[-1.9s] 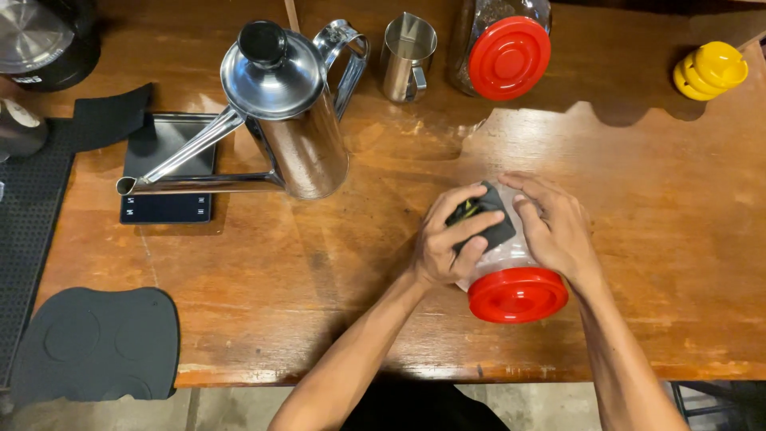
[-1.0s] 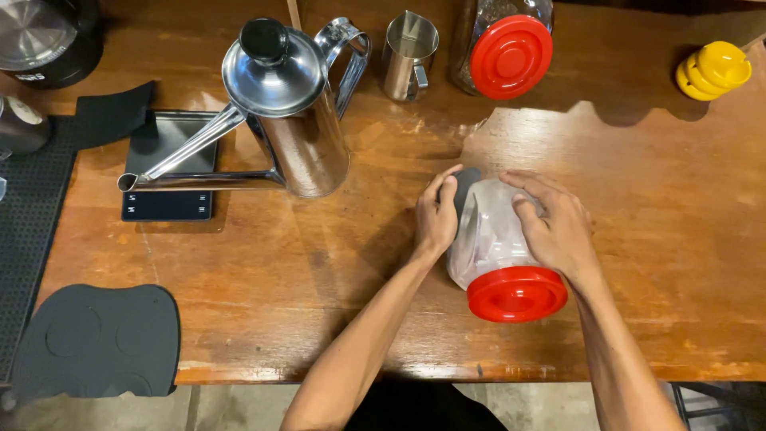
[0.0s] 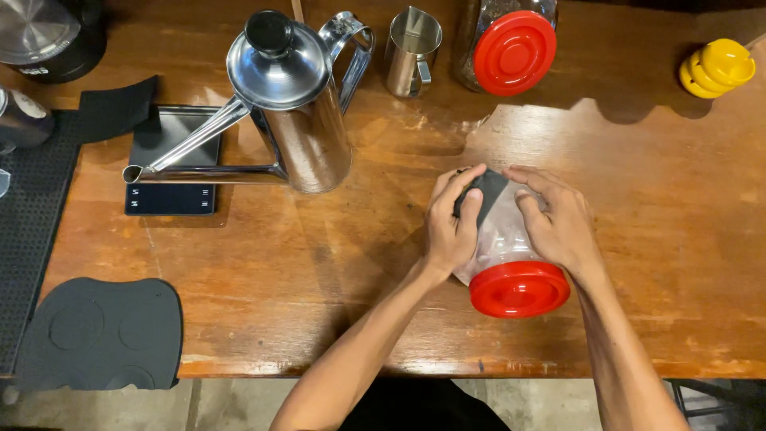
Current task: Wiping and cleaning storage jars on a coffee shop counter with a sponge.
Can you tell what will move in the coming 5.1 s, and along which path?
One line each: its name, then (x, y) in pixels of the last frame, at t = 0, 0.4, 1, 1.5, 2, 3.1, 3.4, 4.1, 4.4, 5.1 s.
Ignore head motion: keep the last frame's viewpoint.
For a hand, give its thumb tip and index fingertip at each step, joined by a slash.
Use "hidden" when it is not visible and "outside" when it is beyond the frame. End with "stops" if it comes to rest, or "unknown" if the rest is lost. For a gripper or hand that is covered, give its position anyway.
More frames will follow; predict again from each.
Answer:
dark grey and yellow sponge: (481, 194) (468, 235) (475, 234) (483, 231) (474, 181) (476, 187) (503, 218) (508, 211) (516, 226) (464, 184)
left hand: (474, 192)/(483, 167) (467, 263)/(480, 231) (480, 270)/(495, 249) (488, 265)/(501, 250) (476, 180)/(488, 166) (480, 188)/(488, 170) (512, 244)/(520, 231) (520, 232)/(526, 223) (530, 258)/(527, 249) (466, 170)/(473, 168)
right hand: (520, 194)/(503, 173) (520, 194)/(502, 177) (523, 189)/(499, 174) (553, 172)/(503, 168) (560, 174)/(502, 170) (557, 175)/(502, 170) (560, 179)/(504, 172) (561, 178)/(506, 176) (565, 178)/(508, 173) (571, 180)/(519, 156)

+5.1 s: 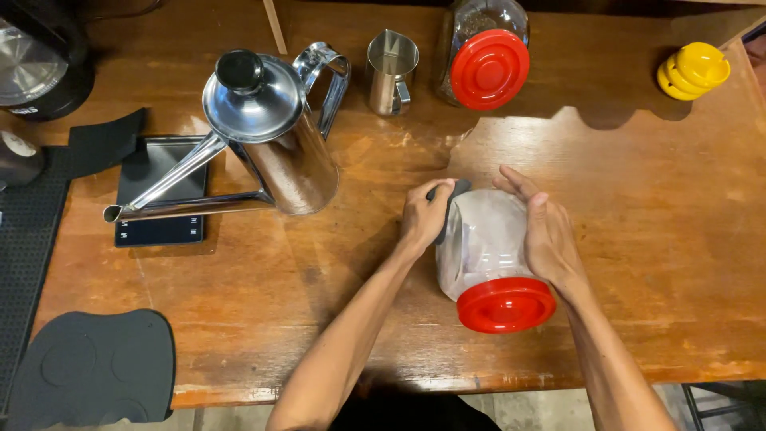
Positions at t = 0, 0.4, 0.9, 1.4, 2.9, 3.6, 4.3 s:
dark grey and yellow sponge: (450, 196) (470, 242) (456, 194) (466, 226) (486, 217) (503, 241) (484, 215)
left hand: (451, 183)/(458, 180) (479, 268)/(488, 250) (454, 188)/(467, 175) (470, 248)/(486, 229) (500, 241)/(507, 229) (517, 271)/(514, 266) (498, 230)/(502, 219)
right hand: (546, 191)/(498, 168) (545, 192)/(496, 178) (546, 189)/(494, 176) (544, 190)/(489, 185) (545, 187)/(487, 183) (545, 189)/(488, 184) (551, 186)/(493, 193)

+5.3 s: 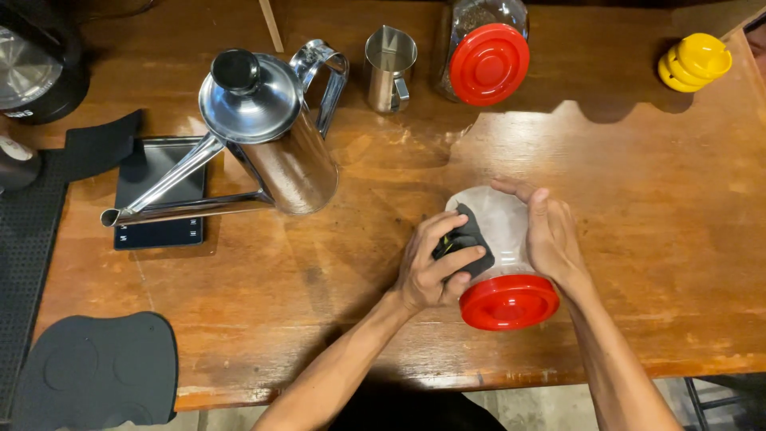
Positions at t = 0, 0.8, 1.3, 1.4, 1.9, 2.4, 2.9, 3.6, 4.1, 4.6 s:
dark grey and yellow sponge: (464, 241) (460, 196) (472, 188) (473, 187) (500, 222) (499, 211) (485, 193) (487, 223) (466, 186) (481, 192)
left hand: (466, 278)/(483, 251) (456, 194)/(472, 180) (469, 181)/(484, 174) (473, 182)/(487, 176) (510, 234)/(518, 223) (505, 220)/(512, 208) (487, 193)/(496, 185) (495, 242)/(508, 232) (467, 179)/(481, 172) (485, 187)/(496, 176)
right hand: (547, 184)/(486, 180) (547, 184)/(488, 181) (548, 183)/(492, 177) (549, 183)/(498, 171) (557, 185)/(500, 172) (554, 185)/(501, 171) (553, 185)/(496, 173) (549, 188)/(495, 174) (552, 188)/(499, 172) (555, 186)/(502, 169)

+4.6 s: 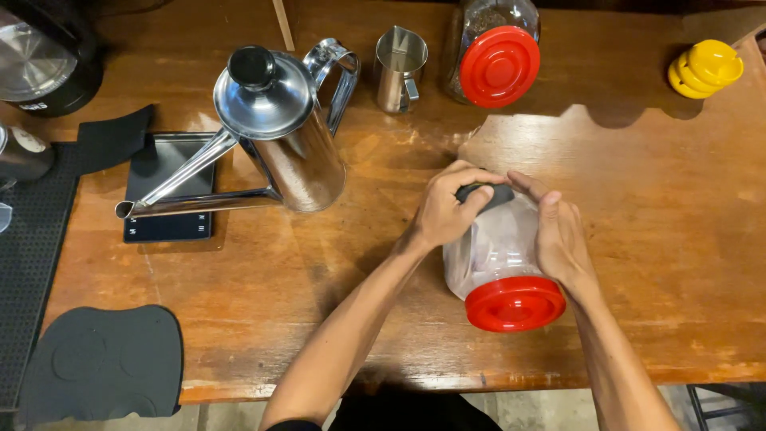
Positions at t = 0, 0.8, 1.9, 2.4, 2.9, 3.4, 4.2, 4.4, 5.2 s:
red-lidded jar with white contents: (502, 255) (512, 260) (537, 260) (532, 258) (522, 252) (486, 253) (508, 255) (509, 256) (498, 250)
dark grey and yellow sponge: (487, 194) (526, 233) (586, 253) (574, 252) (573, 203) (579, 250) (519, 178) (481, 183) (462, 214)
left hand: (491, 189)/(503, 179) (537, 259)/(541, 246) (588, 273)/(605, 257) (582, 271)/(586, 257) (592, 206)/(578, 203) (589, 273)/(584, 257) (535, 169)/(528, 166) (479, 171)/(495, 165) (467, 226)/(471, 195)
right hand: (561, 189)/(509, 173) (605, 192)/(525, 169) (632, 208)/(584, 177) (576, 299)/(560, 188) (565, 280)/(560, 190) (522, 275)/(522, 218) (564, 288)/(547, 198) (566, 291)/(544, 199) (492, 239)/(494, 185)

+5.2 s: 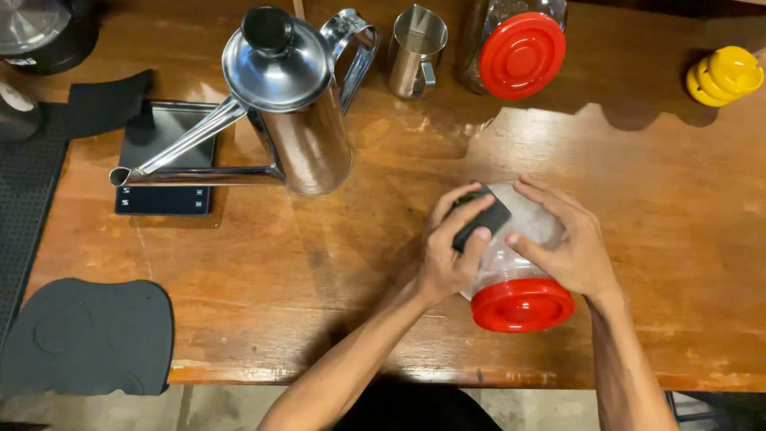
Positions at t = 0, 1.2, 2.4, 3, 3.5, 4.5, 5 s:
red-lidded jar with white contents: (513, 254) (507, 254) (515, 248) (513, 241) (508, 223) (519, 222) (516, 226)
dark grey and yellow sponge: (480, 215) (454, 239) (463, 219) (452, 202) (427, 179) (525, 220) (524, 200)
left hand: (484, 228)/(490, 196) (448, 250)/(463, 223) (459, 215)/(471, 197) (442, 193)/(455, 179) (425, 174)/(426, 156) (551, 236)/(537, 224) (551, 213)/(532, 207)
right hand: (507, 242)/(513, 186) (507, 234)/(515, 187) (545, 218)/(533, 184) (539, 212)/(533, 178) (541, 201)/(545, 173) (548, 191)/(532, 168) (549, 192)/(534, 169)

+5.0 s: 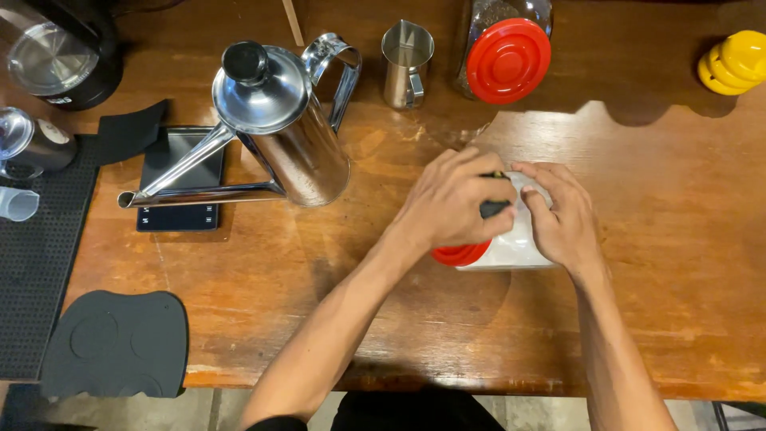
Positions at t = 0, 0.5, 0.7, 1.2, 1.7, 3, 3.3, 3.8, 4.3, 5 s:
dark grey and yellow sponge: (494, 196) (471, 175) (459, 177) (496, 207) (482, 176) (479, 164) (452, 167) (485, 174) (458, 162) (458, 175)
left hand: (520, 208)/(503, 203) (489, 164)/(493, 157) (473, 159)/(475, 152) (514, 219)/(524, 207) (486, 170)/(501, 163) (489, 146)/(491, 146) (445, 151)/(453, 155) (489, 154)/(504, 151) (445, 143)/(459, 140) (473, 176)/(475, 144)

